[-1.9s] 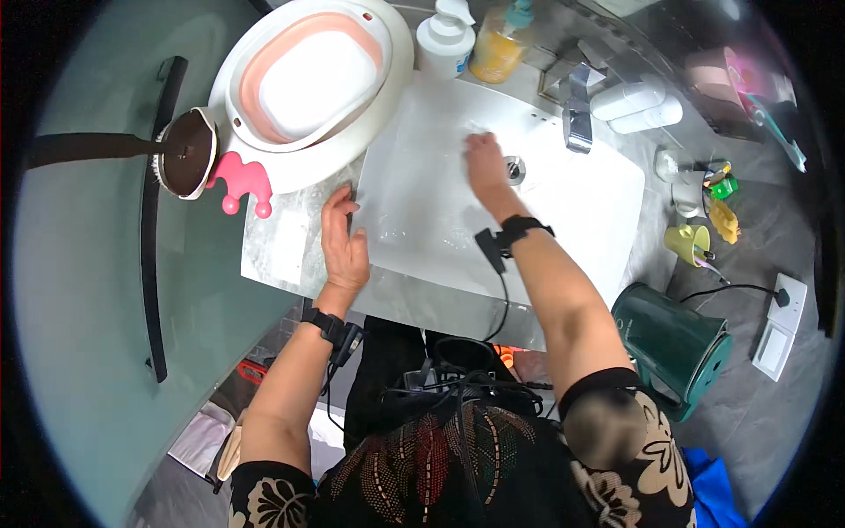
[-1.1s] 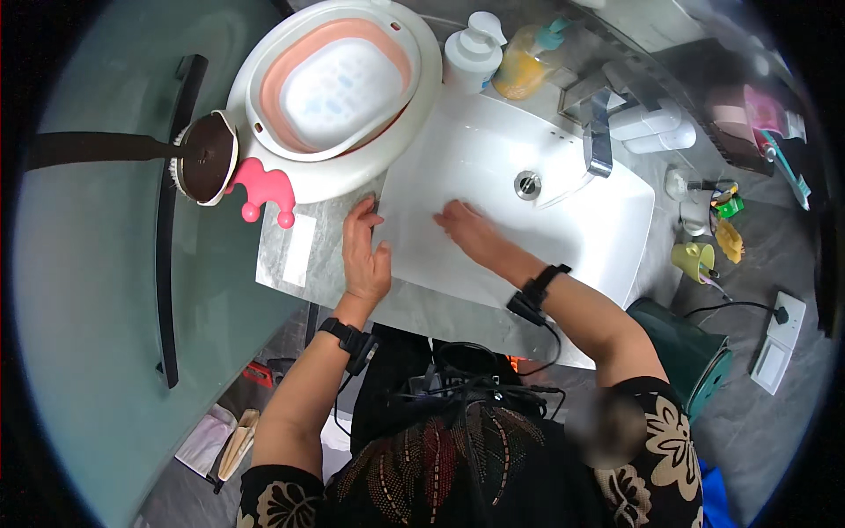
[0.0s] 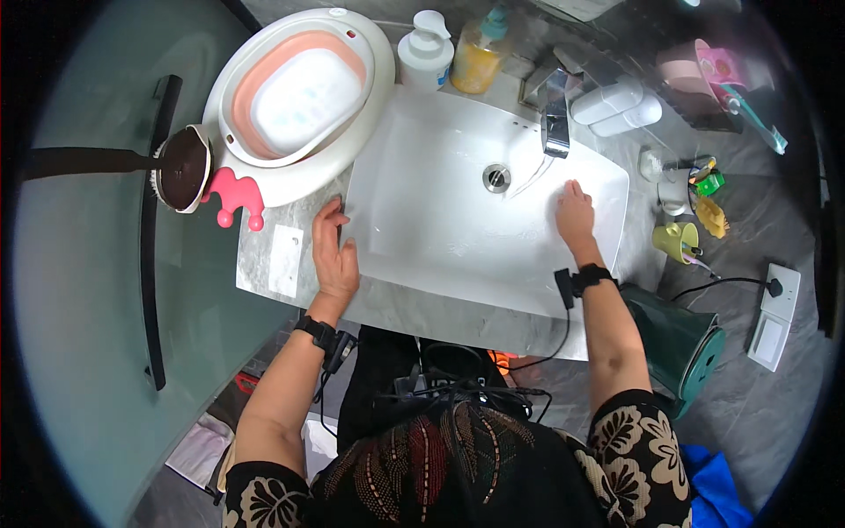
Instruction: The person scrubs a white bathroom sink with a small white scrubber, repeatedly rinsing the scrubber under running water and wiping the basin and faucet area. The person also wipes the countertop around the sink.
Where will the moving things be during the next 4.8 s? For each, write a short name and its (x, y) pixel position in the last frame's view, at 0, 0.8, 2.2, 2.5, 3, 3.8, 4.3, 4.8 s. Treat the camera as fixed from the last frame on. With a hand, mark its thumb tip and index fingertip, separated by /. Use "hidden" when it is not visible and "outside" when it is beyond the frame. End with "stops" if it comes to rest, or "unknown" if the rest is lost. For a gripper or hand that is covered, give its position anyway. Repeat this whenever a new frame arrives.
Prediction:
small white scrubber: (564, 189) (535, 191) hidden hidden (564, 225) (511, 187) (503, 173) (582, 180)
left hand: (348, 242)/(345, 223) (346, 242)/(343, 223) (351, 242)/(350, 223) (346, 246)/(345, 227) (349, 243)/(350, 225) (350, 238)/(355, 222) (360, 247)/(361, 234) (452, 209)/(455, 205)
right hand: (563, 203)/(569, 184) (536, 196)/(536, 187) (515, 152)/(495, 139) (514, 152)/(504, 139) (565, 237)/(565, 234) (519, 176)/(511, 178) (501, 171)/(501, 157) (582, 186)/(583, 181)

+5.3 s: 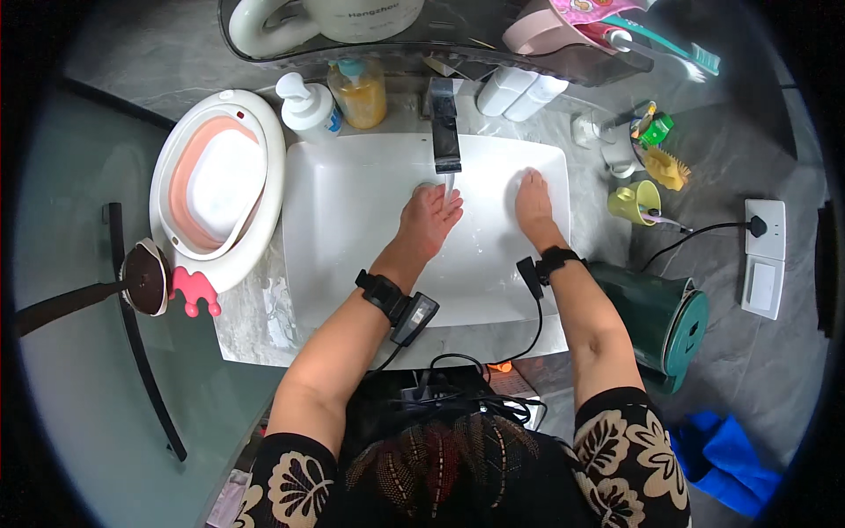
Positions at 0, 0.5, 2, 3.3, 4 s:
small white scrubber: (526, 174) (518, 201) hidden hidden (485, 280)
left hand: (432, 186)/(449, 188) (455, 182)/(459, 181) (316, 312)/(316, 291) (300, 298)/(303, 271) (303, 300)/(302, 277)
right hand: (522, 192)/(525, 182) (518, 218)/(516, 212) (351, 264)/(346, 263) (366, 317)/(367, 316) (499, 276)/(497, 273)

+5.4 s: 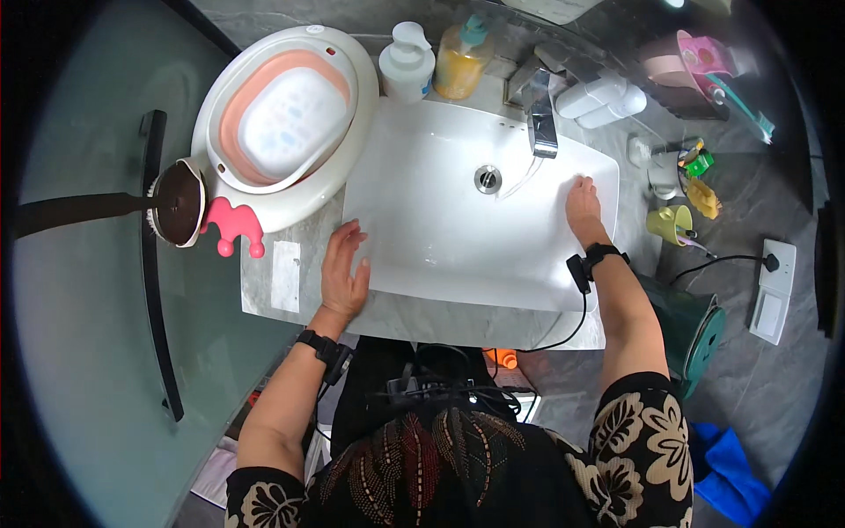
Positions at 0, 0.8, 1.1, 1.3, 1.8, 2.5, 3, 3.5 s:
small white scrubber: (576, 182) (527, 183) (506, 184) (497, 187) (514, 191) (503, 182) (513, 177) (550, 187)
left hand: (366, 260)/(365, 238) (369, 261)/(365, 238) (370, 260)/(365, 239) (371, 257)/(366, 236) (372, 256)/(367, 236) (371, 257)/(366, 236) (363, 246)/(361, 231) (505, 156)/(522, 168)
right hand: (576, 194)/(580, 186) (416, 171)/(413, 160) (503, 191)/(505, 187) (509, 180)/(498, 172) (512, 186)/(509, 183) (494, 182)/(500, 183) (521, 156)/(511, 155) (560, 166)/(548, 175)

